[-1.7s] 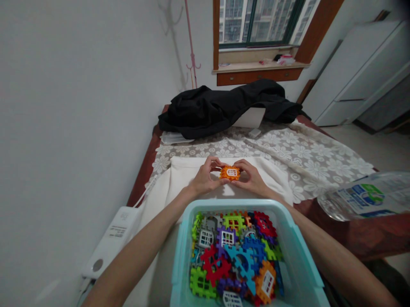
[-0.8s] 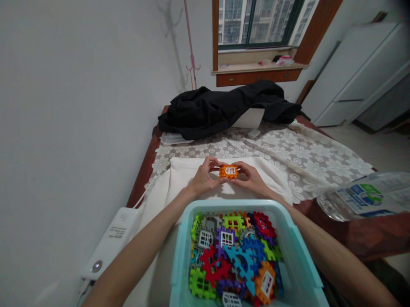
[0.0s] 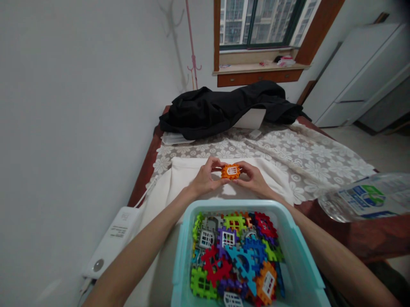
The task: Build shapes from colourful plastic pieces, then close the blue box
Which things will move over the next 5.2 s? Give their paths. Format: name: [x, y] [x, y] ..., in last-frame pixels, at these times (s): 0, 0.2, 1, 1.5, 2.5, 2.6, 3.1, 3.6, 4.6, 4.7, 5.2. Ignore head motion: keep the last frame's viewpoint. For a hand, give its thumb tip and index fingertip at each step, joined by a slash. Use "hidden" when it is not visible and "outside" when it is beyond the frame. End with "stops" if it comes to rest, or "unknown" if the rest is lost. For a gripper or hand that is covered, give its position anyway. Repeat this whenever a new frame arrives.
stack of orange plastic pieces with white window: [231, 171] [230, 172] [231, 171] [231, 171] [235, 167] [238, 168] [257, 229] stops
left hand: [232, 183]/[220, 167] [232, 184]/[220, 167] [231, 182]/[219, 166] [231, 182]/[219, 166] [219, 164]/[219, 159] [218, 161]/[218, 159] [225, 168]/[225, 168] [227, 172]/[229, 172] [227, 173]/[228, 176] stops
right hand: [232, 180]/[232, 169] [232, 180]/[232, 169] [233, 181]/[232, 166] [232, 181]/[232, 166] [238, 173]/[237, 162] [245, 172]/[238, 162] [249, 168]/[231, 176] [235, 173]/[227, 177] [246, 305]/[198, 247] [245, 304]/[204, 249] [245, 288]/[199, 249]

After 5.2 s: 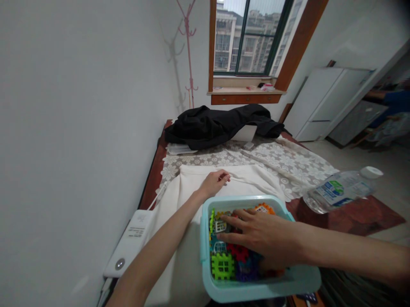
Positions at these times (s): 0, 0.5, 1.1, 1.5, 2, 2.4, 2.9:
bunch of purple, red and grey plastic pieces: hidden hidden [248, 205] [252, 167] [234, 178] [231, 180] [230, 182]
left hand: [230, 177]/[231, 180] [229, 176]/[230, 178] [229, 175]/[230, 178] [218, 163]/[225, 167] [227, 169]/[228, 168] [230, 176]/[226, 166] [234, 186]/[232, 169]
right hand: [256, 265]/[216, 235] [246, 255]/[229, 242] [252, 211]/[248, 206] [251, 172]/[247, 167] [234, 184]/[231, 174] [236, 186]/[229, 170] [234, 184]/[228, 172]

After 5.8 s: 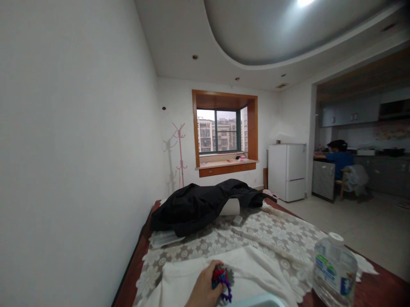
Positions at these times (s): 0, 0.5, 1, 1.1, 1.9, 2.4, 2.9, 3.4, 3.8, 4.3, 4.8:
bunch of blue, green and yellow plastic pieces: hidden hidden [252, 251] [246, 244] [226, 275] [226, 275] [227, 281] [228, 287] [229, 288] [230, 286] [231, 289]
orange square plastic piece: hidden hidden [236, 243] [230, 233] [208, 240] stops
left hand: [220, 292]/[223, 270] [219, 291]/[224, 269] [220, 291]/[222, 262] [219, 288]/[220, 261] [228, 287]/[219, 253] [232, 288]/[224, 257] [232, 297]/[225, 255] outside/[232, 264] [231, 297]/[233, 273] outside/[234, 270] outside/[235, 269]

